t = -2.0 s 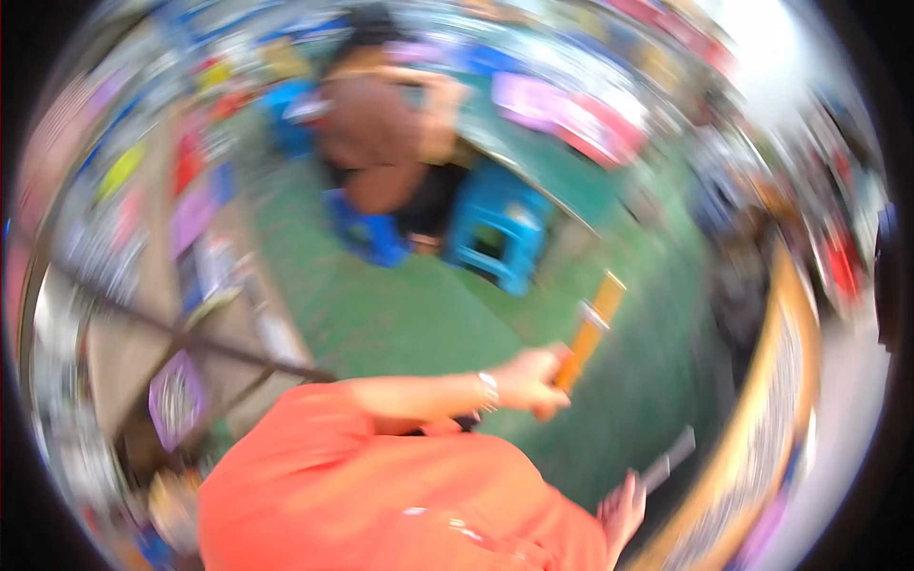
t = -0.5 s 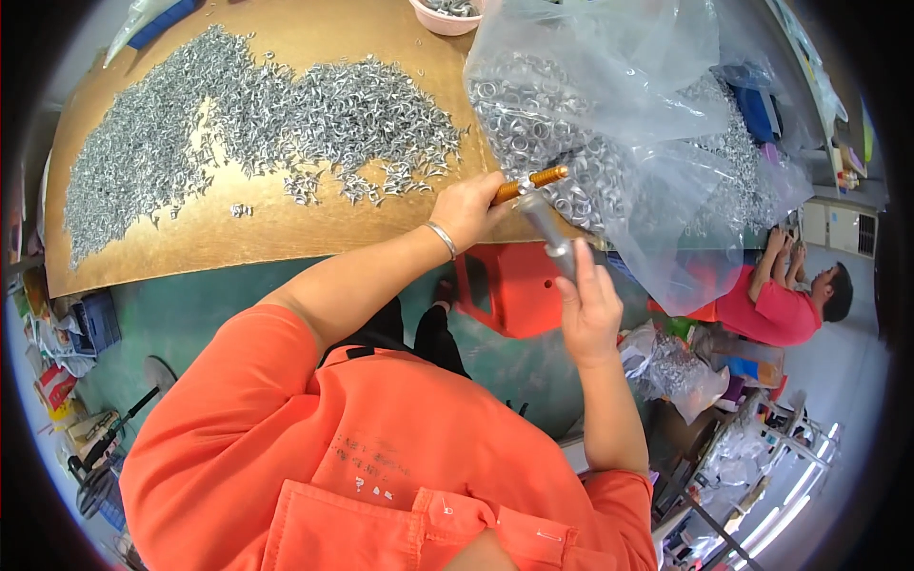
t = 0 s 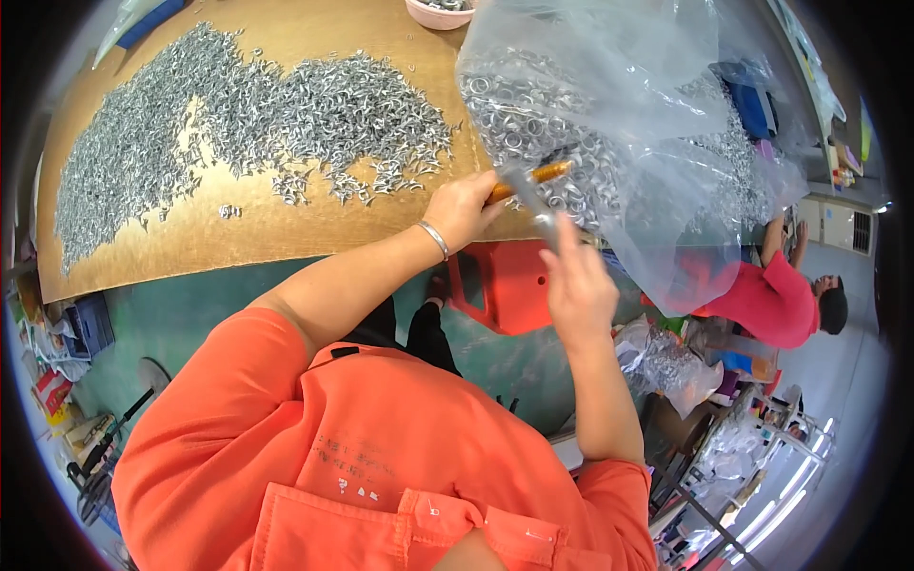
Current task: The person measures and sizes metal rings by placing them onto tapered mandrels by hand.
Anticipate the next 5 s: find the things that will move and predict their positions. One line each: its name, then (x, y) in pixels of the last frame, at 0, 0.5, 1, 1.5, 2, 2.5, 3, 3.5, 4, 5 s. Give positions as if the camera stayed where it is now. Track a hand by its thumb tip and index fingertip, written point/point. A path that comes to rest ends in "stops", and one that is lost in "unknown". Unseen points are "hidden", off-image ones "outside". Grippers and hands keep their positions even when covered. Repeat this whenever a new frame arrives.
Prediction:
gold tapered ring mandrel: (523, 180) (522, 185) (525, 200) (518, 259) (510, 248) (513, 281) (503, 284) (498, 277) (498, 280) (537, 298)
gray steel mandrel: (544, 221) (595, 245) (613, 244) (603, 242) (594, 241) (734, 318) (690, 311) (597, 314) (541, 346) (647, 309)
silver metal ring: (527, 178) (529, 182) (529, 194) (541, 203) (555, 214) (550, 240) (536, 243) (534, 238) (536, 249) (581, 264)
left hand: (498, 204)/(493, 193) (502, 200)/(499, 190) (506, 240)/(506, 233) (487, 317)/(469, 296) (480, 298)/(463, 301) (483, 361)/(458, 359) (481, 364)/(462, 358) (480, 351)/(459, 350) (467, 350)/(449, 340) (495, 358)/(472, 344)
right hand: (550, 257)/(573, 219) (578, 265)/(616, 230) (564, 257)/(598, 223) (556, 228)/(584, 227) (579, 254)/(577, 239) (674, 320)/(676, 284) (667, 344)/(670, 321) (597, 336)/(614, 305) (555, 360)/(563, 324) (657, 318)/(634, 293)

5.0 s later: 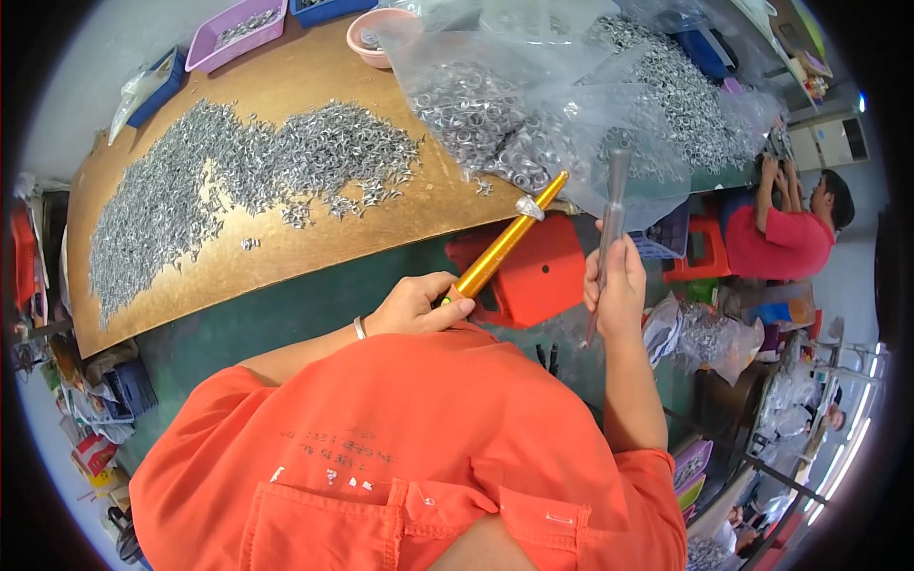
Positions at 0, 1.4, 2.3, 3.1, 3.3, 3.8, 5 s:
gold tapered ring mandrel: (500, 248) (474, 245) (498, 252) (406, 204) (384, 207) (378, 210) (393, 207)
gray steel mandrel: (611, 236) (579, 242) (565, 209) (434, 188) (461, 205) (472, 203) (415, 186)
silver metal ring: (530, 208) (493, 207) (535, 236) (421, 204) (400, 206) (390, 207) (401, 210)
left hand: (473, 308)/(454, 304) (467, 299)/(440, 296) (464, 293)/(448, 259) (421, 212)/(423, 194) (390, 211)/(387, 193) (381, 215)/(375, 201) (400, 218)/(390, 197)
right hand: (621, 238)/(596, 226) (584, 265)/(598, 219) (522, 254)/(554, 186) (417, 221)/(439, 163) (461, 229)/(467, 200) (473, 242)/(488, 196) (395, 219)/(420, 166)

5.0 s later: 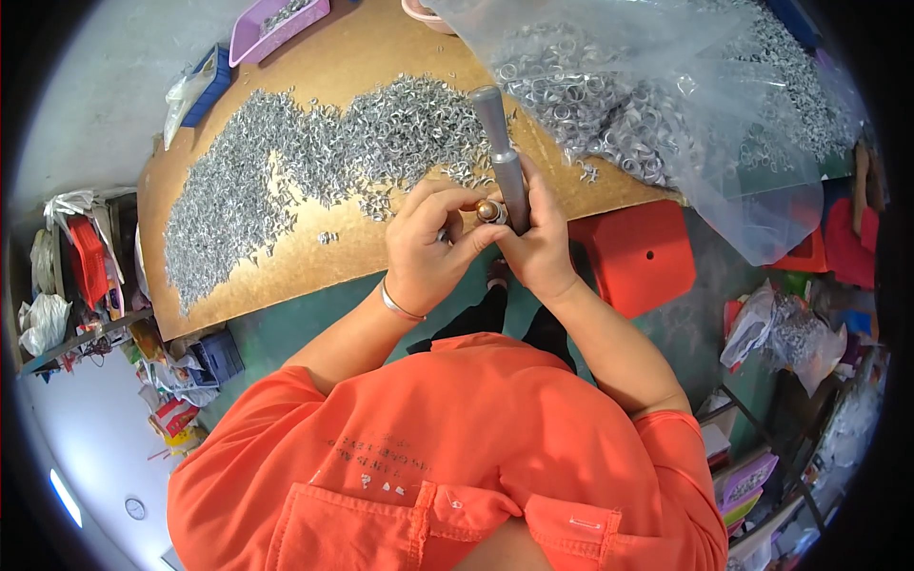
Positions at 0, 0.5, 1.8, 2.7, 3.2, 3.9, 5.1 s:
gold tapered ring mandrel: (483, 213) (475, 231) (548, 243) (423, 261) (393, 270) (524, 202) (469, 205)
gray steel mandrel: (508, 178) (502, 200) (557, 184) (531, 123) (518, 104) (535, 140) (535, 140)
silver metal ring: (493, 213) (487, 230) hidden hidden hidden hidden hidden
left hand: (491, 224)/(478, 201) (484, 235)/(483, 218) (557, 252)/(553, 229) (443, 260)/(434, 247) (411, 266)/(404, 257) (526, 215)/(523, 193) (529, 232)/(533, 218)
right hand: (486, 220)/(512, 155) (489, 236)/(512, 170) (551, 235)/(589, 143) (547, 173)/(542, 125) (521, 159)/(513, 121) (551, 186)/(550, 170) (543, 253)/(543, 245)

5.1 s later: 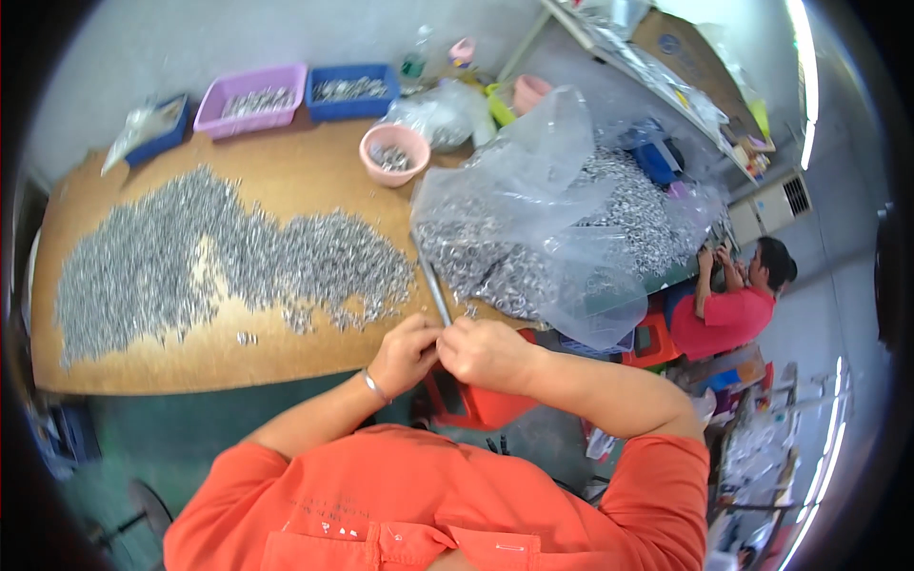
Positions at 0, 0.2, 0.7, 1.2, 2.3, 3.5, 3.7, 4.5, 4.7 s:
gold tapered ring mandrel: (394, 323) (387, 323) hidden hidden (433, 311) (318, 398) (398, 340) (403, 325) (417, 305)
gray steel mandrel: (433, 283) (433, 283) (433, 283) (433, 283) (433, 283) (433, 283) (433, 283) (443, 298) (461, 329)
silver metal ring: hidden hidden hidden hidden hidden (312, 379) (396, 293) (425, 297) (431, 298)
left hand: (439, 345)/(444, 334) (433, 349)/(440, 338) (419, 320)/(420, 313) (428, 330)/(424, 326) (412, 282)/(411, 272) (336, 411)/(330, 382) (407, 395)/(370, 363) (398, 338)/(390, 328) (410, 308)/(402, 297)
right hand: (456, 356)/(456, 351) (451, 362)/(455, 358) (432, 336)/(434, 327) (434, 338)/(438, 331) (426, 346)/(432, 320) (372, 423)/(368, 425) (390, 343)/(384, 372) (444, 314)/(445, 318) (462, 349)/(465, 342)

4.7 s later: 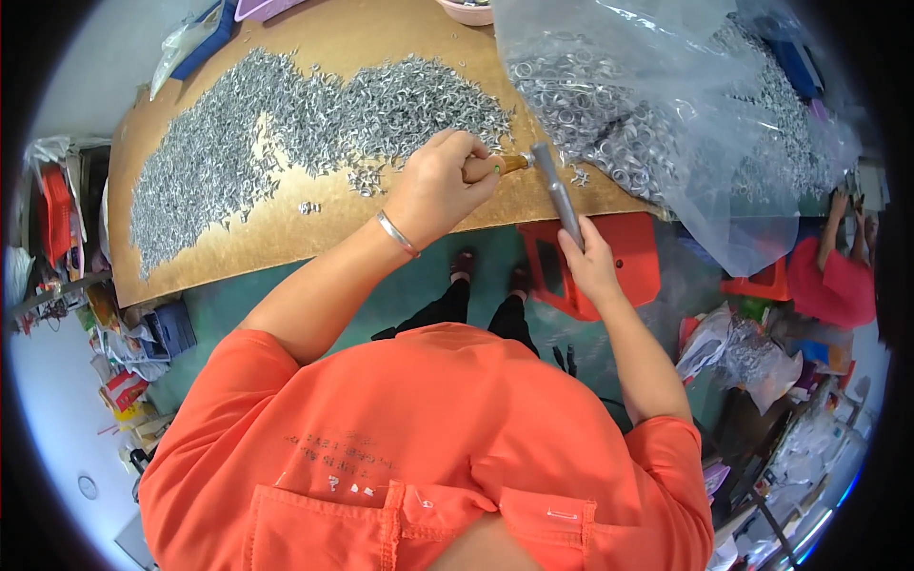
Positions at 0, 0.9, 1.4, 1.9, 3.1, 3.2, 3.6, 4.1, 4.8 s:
gold tapered ring mandrel: (500, 166) hidden hidden (475, 138) (452, 134) (449, 130) (533, 104) (714, 245) (747, 414)
gray steel mandrel: (563, 204) (584, 195) (568, 200) (553, 175) (539, 136) stops
silver metal ring: (526, 160) (526, 172) (527, 179) (527, 179) (566, 199) (584, 216) (574, 248) (650, 336) (681, 452)
left hand: (490, 170)/(480, 155) (561, 140)/(555, 130) (552, 146)/(554, 131) (444, 117)/(434, 110) (435, 201)/(452, 203) (474, 214)/(475, 210) (569, 256)/(540, 239) (636, 314)/(620, 292) (670, 439)/(682, 443)
right hand: (563, 230)/(568, 221) (587, 237)/(604, 206) (576, 238)/(585, 203) (561, 216)/(572, 192) (566, 202)/(564, 180) (569, 209)/(568, 191) (580, 261)/(597, 247) (618, 339)/(625, 352) (673, 435)/(672, 426)

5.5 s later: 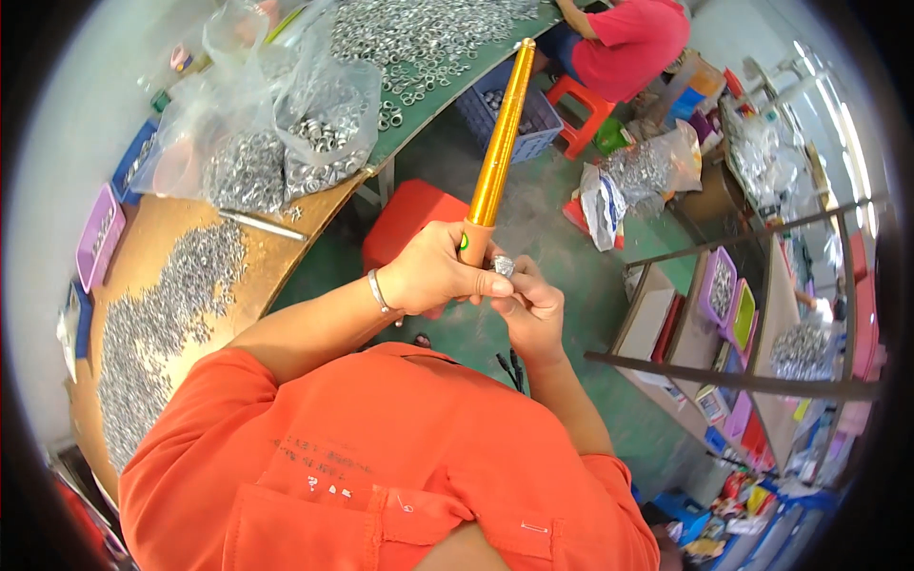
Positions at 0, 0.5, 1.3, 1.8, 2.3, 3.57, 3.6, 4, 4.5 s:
gold tapered ring mandrel: (496, 164) (458, 148) (464, 222) (425, 217) (280, 169) (215, 158) (212, 152) (196, 162) (186, 174)
silver metal ring: (501, 266) (479, 248) (447, 294) (415, 289) hidden (226, 222) (226, 218) (229, 210) (222, 204)
left hand: (503, 288)/(483, 270) (487, 266)/(477, 253) (449, 313)/(445, 286) (417, 317)/(409, 282) (303, 260)/(299, 237) (237, 239)/(237, 235) (233, 232)/(232, 232) (217, 207)/(226, 211) (202, 202)/(215, 220)
right hand: (497, 297)/(494, 280) (477, 283)/(483, 266) (464, 314)/(450, 309) (411, 294)/(415, 289) (305, 250)/(291, 242) (234, 217)/(230, 213) (237, 213)/(233, 209) (248, 200)/(242, 196) (229, 212)/(228, 201)

